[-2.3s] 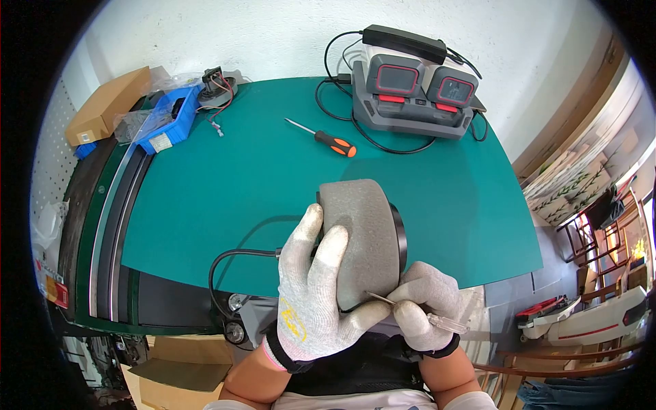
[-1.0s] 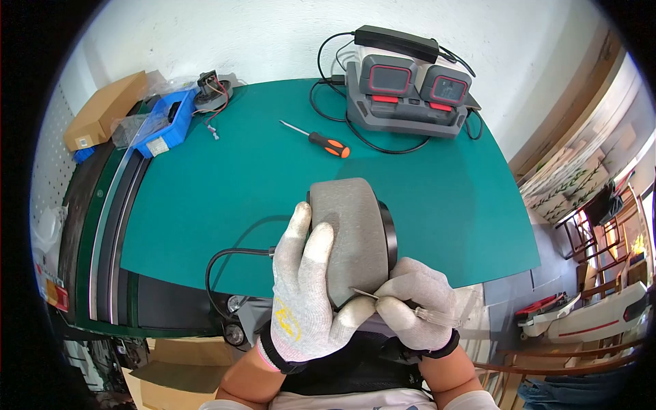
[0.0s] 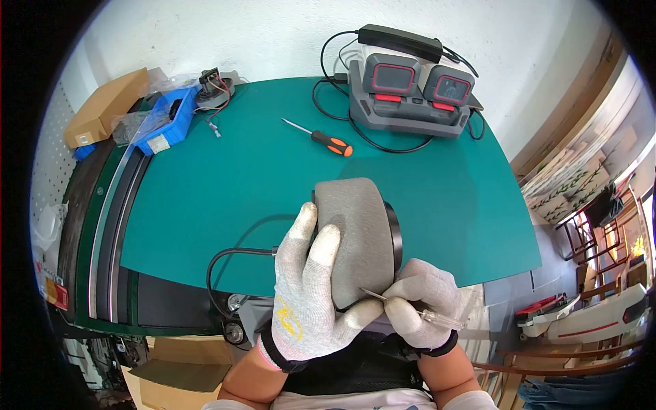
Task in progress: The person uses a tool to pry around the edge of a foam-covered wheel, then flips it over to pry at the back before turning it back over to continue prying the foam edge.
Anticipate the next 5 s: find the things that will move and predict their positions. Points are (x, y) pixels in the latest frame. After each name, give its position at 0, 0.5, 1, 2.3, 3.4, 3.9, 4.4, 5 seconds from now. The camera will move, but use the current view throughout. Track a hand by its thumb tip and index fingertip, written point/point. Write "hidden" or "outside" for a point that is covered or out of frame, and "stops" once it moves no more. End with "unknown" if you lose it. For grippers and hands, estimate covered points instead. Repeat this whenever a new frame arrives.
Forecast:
gray foam-covered wheel with black hub and cable: (356, 241) (355, 243) (356, 241) (358, 242) (360, 244) (356, 237) (358, 240) (385, 248)
small clear-handled screwdriver: (414, 311) (416, 310) (419, 305) (420, 299) (437, 296) (429, 304) (430, 299) (444, 296)
left hand: (387, 312)/(329, 225) (384, 314)/(329, 228) (388, 312)/(329, 223) (394, 315)/(327, 219) (376, 298)/(331, 226) (377, 305)/(326, 204) (382, 313)/(326, 221) (404, 301)/(371, 230)
right hand: (386, 299)/(389, 298) (386, 300)/(389, 300) (387, 297)/(389, 296) (381, 298)/(384, 294) (411, 290)/(401, 299) (400, 296)/(401, 284) (408, 288)/(406, 278) (433, 299)/(428, 268)

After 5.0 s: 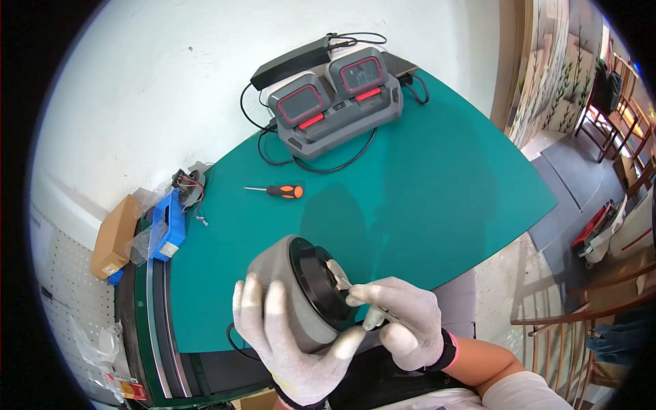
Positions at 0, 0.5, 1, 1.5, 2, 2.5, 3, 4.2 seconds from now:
gray foam-covered wheel with black hub and cable: (299, 292) (309, 295) (313, 291) (311, 294) (308, 294) stops
small clear-handled screwdriver: (387, 316) (383, 338) (389, 333) (390, 337) (387, 326) (389, 322) (388, 329) (354, 370)
left hand: (352, 328)/(269, 287) (358, 330)/(274, 295) (353, 337)/(277, 295) (355, 348)/(272, 302) (352, 346)/(278, 305) (351, 344)/(279, 306) (351, 341)/(279, 305) (362, 351)/(275, 310)
right hand: (373, 322)/(359, 293) (387, 346)/(362, 342) (385, 336)/(391, 339) (387, 340)/(390, 341) (380, 325)/(403, 327) (397, 325)/(394, 311) (389, 333)/(383, 320) (390, 402)/(367, 363)

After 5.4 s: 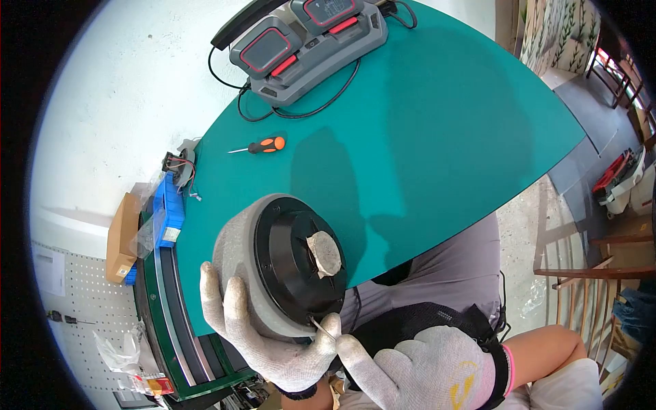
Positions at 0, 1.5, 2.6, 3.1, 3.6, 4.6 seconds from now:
small clear-handled screwdriver: (338, 342) (344, 347) (347, 344) (343, 349) (334, 344) (369, 350)
right hand: (377, 386)/(346, 340) (385, 390)/(348, 342) (398, 374)/(356, 345) (387, 392)/(346, 335) (374, 391)/(339, 331) (390, 363)/(367, 333)

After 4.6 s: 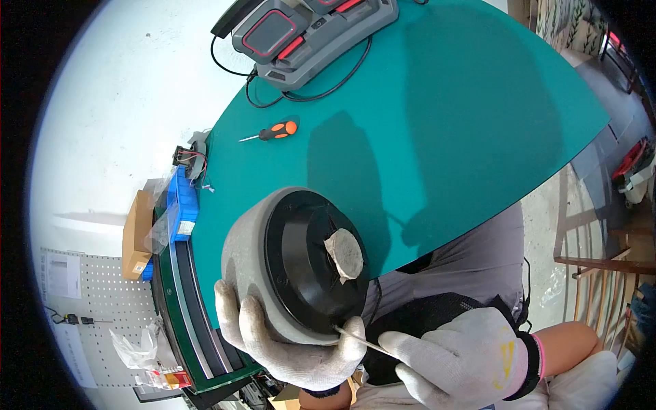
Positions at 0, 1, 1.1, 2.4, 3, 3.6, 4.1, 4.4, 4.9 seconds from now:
gray foam-covered wheel with black hub and cable: (295, 264) (280, 291) (279, 293) (280, 291) (279, 294) (283, 296) (295, 291) stops
small clear-handled screwdriver: (390, 353) (335, 367) (334, 368) (334, 369) (339, 386) (307, 383) (296, 376) (297, 374) (291, 378)
left hand: (373, 323)/(234, 288) (360, 328)/(244, 314) (363, 335)/(244, 315) (362, 329)/(241, 318) (364, 335)/(240, 316) (363, 337)/(252, 340) (361, 338)/(284, 339) (364, 339)/(265, 340) (364, 340)/(271, 343)
right hand: (412, 366)/(388, 336) (368, 386)/(328, 368) (371, 389)/(324, 371) (383, 382)/(332, 377) (385, 402)/(336, 394) (337, 405)/(299, 392) (325, 398)/(288, 384) (325, 396)/(289, 383) (316, 401)/(284, 384)

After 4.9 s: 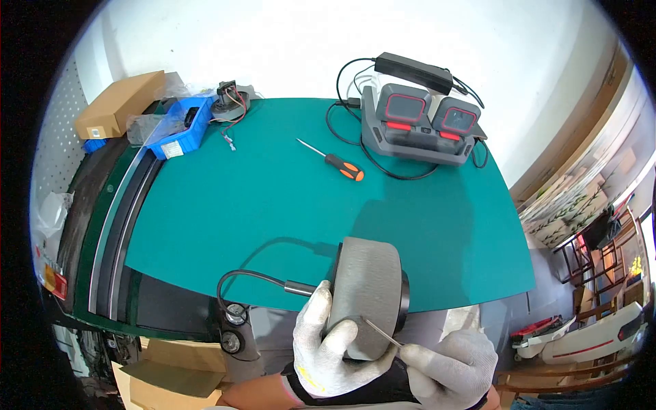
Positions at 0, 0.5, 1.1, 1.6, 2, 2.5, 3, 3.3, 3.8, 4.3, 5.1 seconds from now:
small clear-handled screwdriver: (402, 347) (401, 348) (400, 347) (401, 347) (399, 346) (391, 346) (404, 358) (403, 347) (406, 347) (387, 341) (406, 348)
left hand: (389, 346)/(357, 327) (387, 348)/(350, 312) (384, 352)/(356, 309) (388, 355)/(357, 308) (383, 348)/(367, 310) (392, 358)/(346, 303) (388, 352)/(344, 304) (388, 349)/(345, 304) (392, 355)/(367, 306) (385, 355)/(352, 298) (389, 362)/(339, 298)
right hand: (413, 365)/(406, 349) (415, 361)/(405, 350) (414, 359)/(406, 346) (415, 360)/(409, 346) (405, 355)/(403, 336) (395, 354)/(399, 334) (411, 374)/(413, 351) (407, 363)/(410, 345) (421, 360)/(415, 344) (393, 352)/(396, 334) (415, 363)/(417, 342)

